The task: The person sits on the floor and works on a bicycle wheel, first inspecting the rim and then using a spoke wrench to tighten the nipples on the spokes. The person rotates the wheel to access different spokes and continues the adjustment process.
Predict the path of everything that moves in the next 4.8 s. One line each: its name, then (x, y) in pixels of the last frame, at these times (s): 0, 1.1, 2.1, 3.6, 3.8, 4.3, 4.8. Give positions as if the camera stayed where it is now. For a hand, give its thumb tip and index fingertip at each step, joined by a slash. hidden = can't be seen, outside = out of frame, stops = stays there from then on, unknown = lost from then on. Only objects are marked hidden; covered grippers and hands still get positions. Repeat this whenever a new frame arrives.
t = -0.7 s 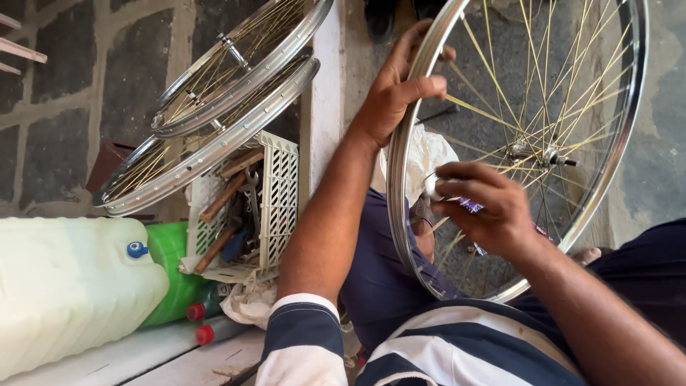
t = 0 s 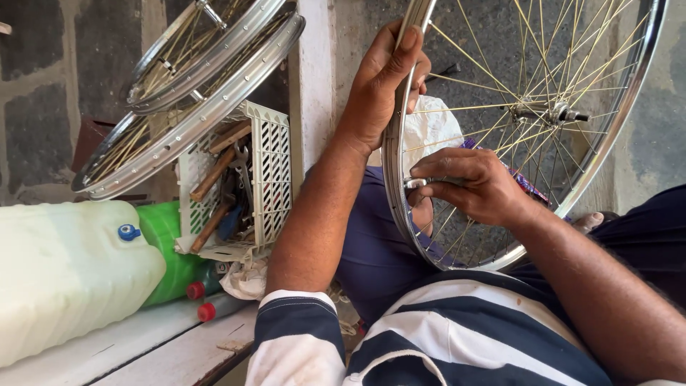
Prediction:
silver bicycle wheel with gold spokes: (536, 113) (535, 113) (540, 115) (537, 119) (531, 123) (537, 127) (518, 125)
small round metal spoke wrench: (416, 183) (411, 184) (413, 183) (413, 184) (410, 188) (410, 201) (422, 216)
left hand: (409, 42)/(430, 28) (409, 43)/(428, 25) (412, 44)/(431, 28) (410, 48)/(428, 30) (414, 46)/(422, 8) (438, 64)/outside (428, 30)/(439, 23)
right hand: (422, 191)/(414, 173) (414, 201)/(416, 183) (412, 195)/(414, 175) (420, 186)/(412, 172) (417, 192)/(409, 180) (422, 200)/(412, 195) (432, 221)/(418, 207)

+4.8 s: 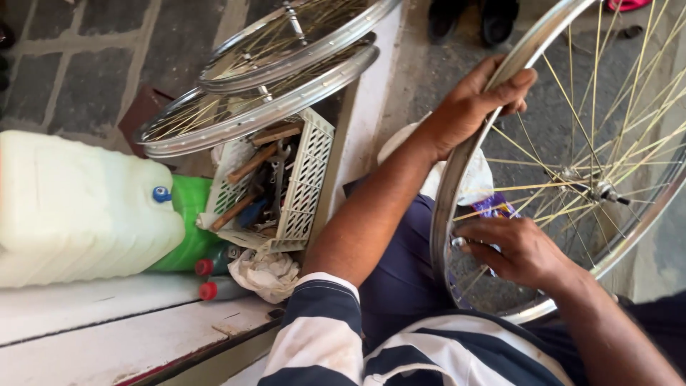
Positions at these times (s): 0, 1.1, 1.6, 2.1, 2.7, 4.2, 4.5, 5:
silver bicycle wheel with gold spokes: (582, 183) (580, 176) (579, 179) (580, 180) (578, 180) (588, 177) stops
small round metal spoke wrench: (459, 242) (460, 206) (462, 206) (460, 207) stops
left hand: (526, 76)/(533, 75) (495, 72)/(505, 98) (495, 74)/(505, 100) (496, 76)/(505, 101) (500, 74)/(512, 97) stops
right hand: (467, 250)/(457, 232) (465, 218)/(463, 201) (468, 222)/(466, 210) (460, 225)/(461, 208) (468, 224)/(465, 206) (457, 227)/(463, 207) (456, 225)/(462, 206) (456, 220)/(467, 201)

